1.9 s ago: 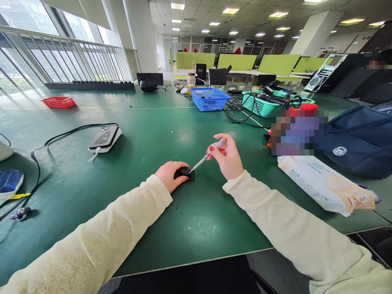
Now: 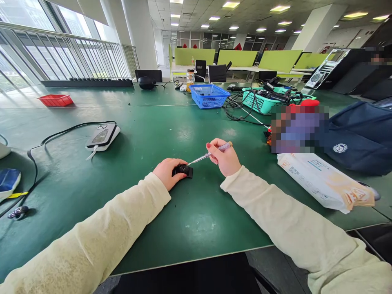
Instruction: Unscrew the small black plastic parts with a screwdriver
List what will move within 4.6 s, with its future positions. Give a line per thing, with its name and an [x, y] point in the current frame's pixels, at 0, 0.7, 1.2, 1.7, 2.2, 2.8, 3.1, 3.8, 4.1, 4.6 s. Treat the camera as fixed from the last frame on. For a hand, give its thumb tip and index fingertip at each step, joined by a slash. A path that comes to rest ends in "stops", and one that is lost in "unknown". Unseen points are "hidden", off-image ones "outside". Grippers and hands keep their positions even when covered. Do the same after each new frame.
clear-handled screwdriver: [209, 154] [207, 156] [203, 154] [203, 157] [202, 156] [202, 156] [202, 156] [201, 163] [205, 162] [205, 153]
small black insert with metal contacts: hidden hidden hidden hidden hidden hidden hidden [187, 182] [202, 187] [202, 187]
right hand: [206, 143]/[213, 153] [203, 145]/[210, 155] [209, 136]/[208, 146] [210, 152]/[210, 146] [210, 152]/[210, 146] [210, 150]/[210, 146] [213, 152]/[211, 146] [208, 150]/[207, 147] [207, 143]/[208, 143] [211, 145]/[211, 140]

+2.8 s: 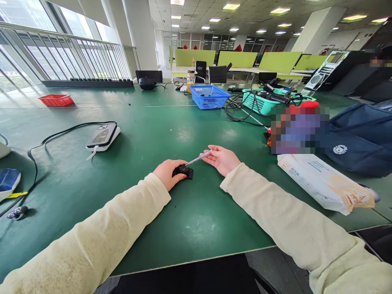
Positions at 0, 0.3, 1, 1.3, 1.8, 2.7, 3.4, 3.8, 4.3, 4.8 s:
clear-handled screwdriver: [202, 157] [202, 157] [201, 164] [205, 163] [206, 154] [205, 156] [201, 159] [206, 160] [197, 164] [206, 158]
small black insert with metal contacts: hidden hidden [187, 182] [203, 188] stops
right hand: [210, 151]/[211, 147] [213, 152]/[211, 146] [208, 151]/[207, 147] [207, 144]/[208, 144] [212, 145]/[211, 141] [205, 154]/[201, 143] [198, 161]/[197, 151] [198, 162]/[203, 156] [189, 169]/[192, 157] [206, 157]/[205, 147]

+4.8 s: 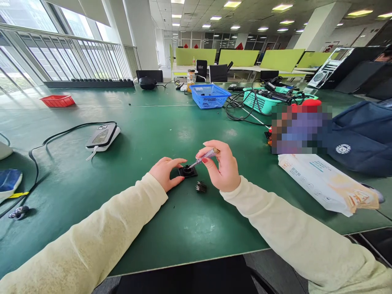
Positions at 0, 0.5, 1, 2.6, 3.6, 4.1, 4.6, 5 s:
clear-handled screwdriver: [203, 158] [203, 154] [216, 146] [214, 144] [212, 148] stops
black rectangular plastic housing: [187, 171] [187, 163] [172, 169] [78, 170] [61, 157] [45, 163] [51, 161] [51, 162]
round black plastic socket piece: hidden [187, 170] [187, 170] [93, 166] [81, 170] stops
left hand: [181, 176]/[185, 162] [180, 169]/[183, 156] [176, 173]/[174, 157] [100, 167]/[91, 165] [87, 155]/[80, 144] [72, 160]/[63, 159] [74, 157]/[65, 158] unknown
right hand: [203, 156]/[202, 146] [205, 153]/[207, 145] [215, 144]/[219, 136] [215, 139]/[220, 130] [212, 140]/[218, 132] [211, 141]/[216, 134] stops

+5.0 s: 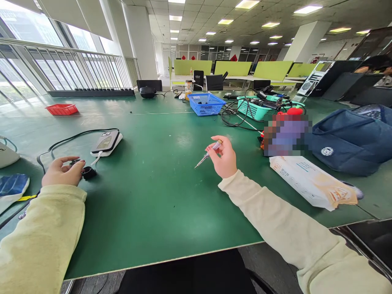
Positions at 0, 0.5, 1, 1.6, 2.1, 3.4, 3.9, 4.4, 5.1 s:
black rectangular plastic housing: [73, 163] [75, 164] [82, 163] [87, 171] hidden [84, 172] [86, 174] [86, 174] [91, 174]

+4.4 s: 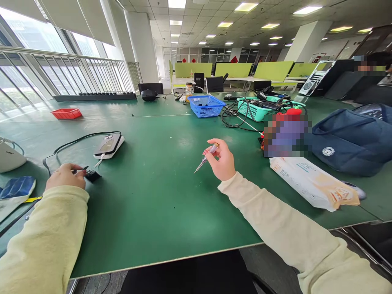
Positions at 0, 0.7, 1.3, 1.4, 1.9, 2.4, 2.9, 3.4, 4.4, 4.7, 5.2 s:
black rectangular plastic housing: [92, 176] [95, 175] [93, 171] [94, 171] [92, 173] [92, 173] [93, 173] [91, 175] [188, 179] [185, 180] [184, 181]
right hand: [204, 150]/[208, 143] [204, 150]/[208, 143] [204, 151]/[207, 143] [204, 151]/[207, 143] [203, 150]/[207, 143] [204, 151]/[207, 143] [203, 151]/[206, 144] [203, 152]/[207, 144] [198, 157]/[199, 148] [198, 158]/[198, 153] [203, 151]/[206, 154]

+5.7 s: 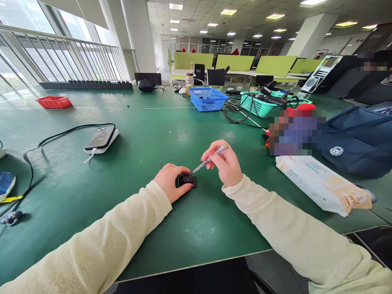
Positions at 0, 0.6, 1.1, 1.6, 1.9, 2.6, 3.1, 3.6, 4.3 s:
right hand: [209, 150]/[211, 152] [208, 150]/[210, 152] [214, 139]/[210, 154] [208, 140]/[211, 152] [210, 140]/[213, 151] [210, 141]/[214, 156] [207, 145]/[214, 154] [207, 142]/[213, 153] [208, 141]/[213, 154]

